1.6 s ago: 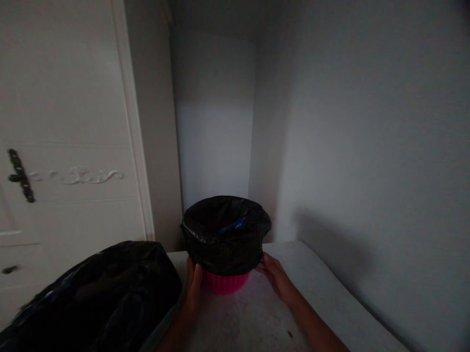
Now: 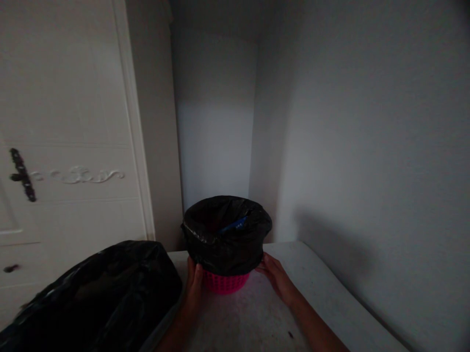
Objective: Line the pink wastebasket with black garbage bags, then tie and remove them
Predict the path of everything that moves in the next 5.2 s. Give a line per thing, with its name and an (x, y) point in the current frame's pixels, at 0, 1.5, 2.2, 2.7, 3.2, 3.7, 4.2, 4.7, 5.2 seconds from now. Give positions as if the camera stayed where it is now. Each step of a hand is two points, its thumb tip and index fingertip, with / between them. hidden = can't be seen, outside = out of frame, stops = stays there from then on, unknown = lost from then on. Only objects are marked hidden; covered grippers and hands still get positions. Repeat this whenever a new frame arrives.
black garbage bag: (226, 237) (227, 237) (227, 236) (227, 237) (226, 236) (223, 229) (228, 225) (230, 224) (230, 219)
left hand: (197, 261)/(196, 246) (197, 262)/(196, 245) (197, 261)/(196, 246) (197, 260)/(195, 246) (197, 263)/(193, 247) (201, 271)/(188, 250) (200, 247)/(196, 226) (201, 243)/(197, 225) (199, 242)/(206, 239)
right hand: (264, 254)/(252, 249) (264, 254)/(252, 250) (264, 254)/(252, 251) (264, 254)/(252, 250) (262, 256)/(253, 248) (251, 271)/(254, 244) (256, 271)/(259, 245) (264, 245)/(261, 229) (265, 223)/(270, 202)

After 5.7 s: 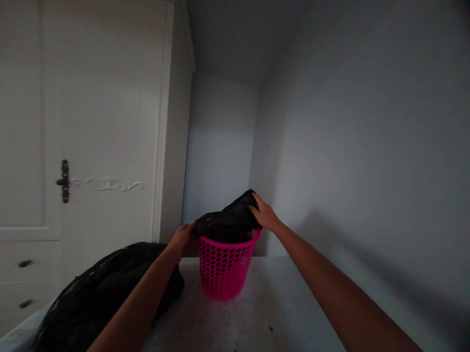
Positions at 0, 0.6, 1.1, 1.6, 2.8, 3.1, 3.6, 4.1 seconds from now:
pink plastic wastebasket: (226, 266) (226, 266) (226, 266) (226, 266) (215, 246) (223, 248) stops
black garbage bag: (231, 221) (231, 216) (227, 212) (234, 190) (290, 196) (300, 180) (338, 250) (299, 245)
left hand: (197, 220)/(199, 226) (199, 225)/(201, 212) (201, 219)/(207, 208) (188, 187)/(190, 182) (239, 239)/(238, 228) (280, 219)/(265, 193) (287, 216)/(281, 213) (272, 235)/(264, 231)
right hand: (251, 206)/(251, 191) (222, 168)/(223, 179) (203, 148)/(211, 161) (237, 121)/(240, 123) (300, 123)/(302, 115) (325, 97)/(312, 86) (304, 141)/(294, 136) (323, 189)/(312, 181)

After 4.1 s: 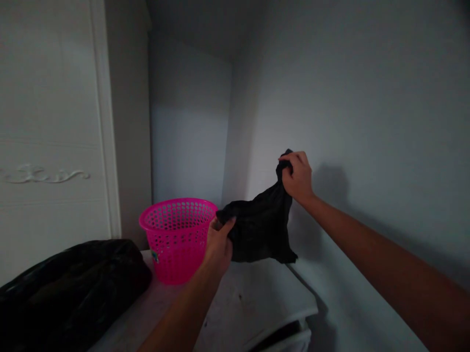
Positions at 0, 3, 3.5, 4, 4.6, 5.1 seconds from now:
black garbage bag: (263, 223) (267, 282) (247, 274) (249, 274) (243, 276) (243, 276)
left hand: (237, 217)/(230, 214) (231, 264)/(238, 269) (227, 266)/(224, 267) (245, 275)/(233, 253) (239, 279)/(237, 264) (233, 278)/(235, 282)
right hand: (286, 169)/(277, 161) (291, 292)/(289, 274) (271, 253)/(260, 259) (244, 273)/(242, 271) (232, 298)/(224, 284) (234, 265)/(232, 273)

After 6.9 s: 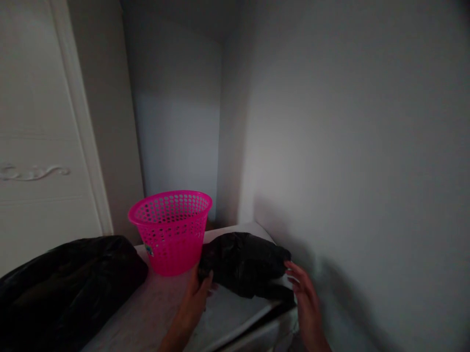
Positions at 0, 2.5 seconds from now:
left hand: (210, 270)/(204, 260) outside/(88, 239)
right hand: (286, 282)/(283, 265) outside/(93, 274)

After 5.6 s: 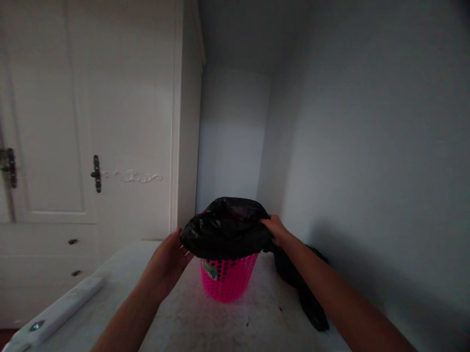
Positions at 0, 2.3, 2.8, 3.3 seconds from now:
pink plastic wastebasket: (227, 271) (216, 294) (216, 298) (216, 305)
black garbage bag: (228, 229) (216, 248) (216, 251) (224, 256)
left hand: (184, 231)/(186, 229) (188, 243)/(190, 239) unknown
right hand: (257, 222)/(256, 221) (248, 212)/(243, 223) (245, 213)/(247, 223) (265, 223)/(258, 225)

